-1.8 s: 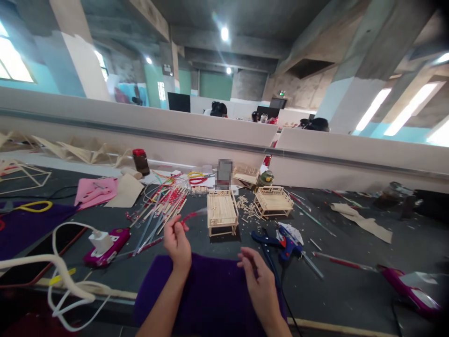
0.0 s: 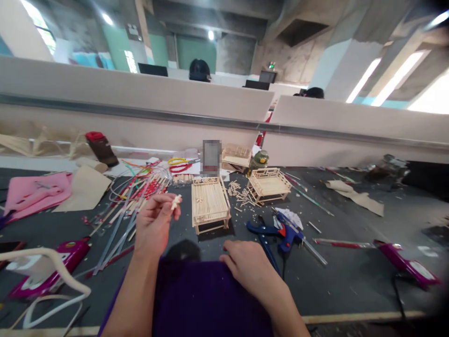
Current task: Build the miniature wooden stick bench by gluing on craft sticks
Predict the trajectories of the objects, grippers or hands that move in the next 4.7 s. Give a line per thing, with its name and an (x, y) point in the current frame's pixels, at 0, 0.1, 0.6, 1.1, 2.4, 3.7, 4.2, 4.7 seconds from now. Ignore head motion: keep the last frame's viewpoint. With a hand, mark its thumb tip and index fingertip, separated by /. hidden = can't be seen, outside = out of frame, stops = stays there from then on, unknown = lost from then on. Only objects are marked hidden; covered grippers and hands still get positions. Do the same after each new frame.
small wooden stick railing piece: (176, 201) (200, 224) (269, 332) (207, 229) (209, 223) (210, 218) stops
left hand: (175, 204)/(172, 205) (196, 222)/(195, 224) (265, 311)/(259, 318) (206, 232)/(202, 233) (208, 227)/(188, 193) (210, 219)/(201, 191) (209, 219)/(204, 191) (210, 219)/(205, 192)

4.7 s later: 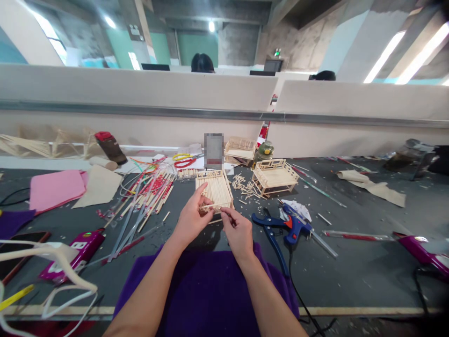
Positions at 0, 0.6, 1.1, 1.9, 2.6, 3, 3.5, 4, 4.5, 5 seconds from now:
right hand: (223, 213)/(219, 210) (224, 209)/(220, 208) (224, 208)/(220, 207) (227, 210)/(224, 209) (229, 210)/(225, 210) (228, 210)/(225, 210) (238, 207)/(234, 207) (244, 217)/(241, 214) (296, 231)/(300, 235) (297, 228)/(296, 230)

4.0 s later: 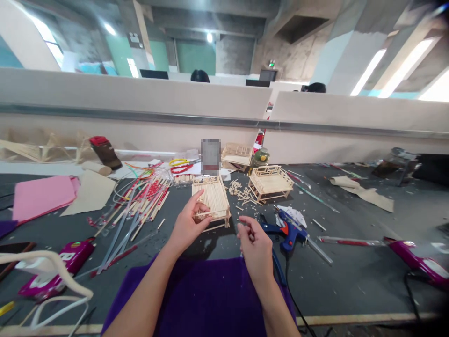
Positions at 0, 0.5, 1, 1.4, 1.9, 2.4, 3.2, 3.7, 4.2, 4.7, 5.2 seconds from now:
blue hot glue gun: (292, 230) (292, 229) (293, 229) (298, 226) (259, 229) (246, 230) stops
right hand: (240, 224)/(238, 221) (291, 237)/(296, 242) (293, 235)/(292, 237) (291, 237)/(293, 235) (247, 245)/(245, 241) (235, 236)/(235, 244) (234, 236)/(235, 244) (234, 236)/(235, 246) (234, 235)/(236, 244) (235, 234)/(239, 247) (235, 236)/(235, 245)

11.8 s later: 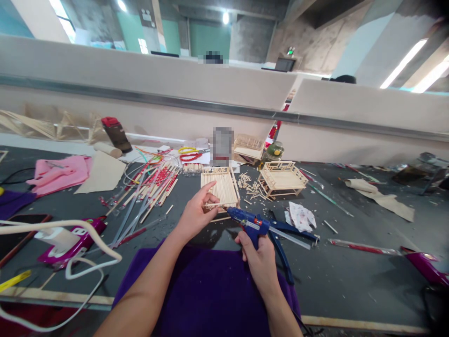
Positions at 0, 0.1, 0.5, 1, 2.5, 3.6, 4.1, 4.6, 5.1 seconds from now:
blue hot glue gun: (253, 224) (256, 225) (274, 225) (273, 226) (269, 227) (266, 228) (259, 227) stops
right hand: (242, 230)/(240, 239) (244, 229)/(240, 238) (263, 231)/(256, 232) (263, 234)/(257, 236) (259, 234)/(252, 240) (255, 234)/(249, 241) (247, 233)/(242, 240) stops

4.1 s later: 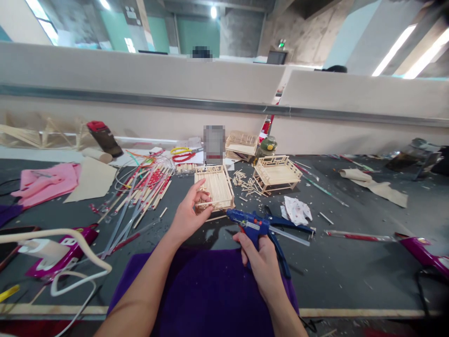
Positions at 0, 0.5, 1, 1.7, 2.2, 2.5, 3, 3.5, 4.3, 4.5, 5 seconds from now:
blue hot glue gun: (253, 225) (253, 222) (252, 221) (252, 221) (248, 222) (246, 221) (250, 221) (256, 221) (266, 224) (282, 221) (304, 219)
left hand: (212, 206)/(205, 179) (212, 206)/(206, 180) (212, 206)/(206, 180) (212, 207)/(206, 180) (213, 207)/(207, 181) (212, 207)/(207, 181) (212, 207)/(207, 181) (213, 207)/(207, 181) (208, 208)/(204, 181) (201, 203)/(199, 180) (183, 191)/(187, 181)
right hand: (241, 231)/(237, 238) (240, 228)/(237, 234) (240, 228)/(237, 235) (238, 228)/(236, 234) (235, 228)/(234, 235) (234, 228)/(233, 234) (237, 228)/(235, 235) (242, 228)/(237, 235) (254, 231)/(248, 237) (277, 225)/(270, 227) (305, 219)/(301, 216)

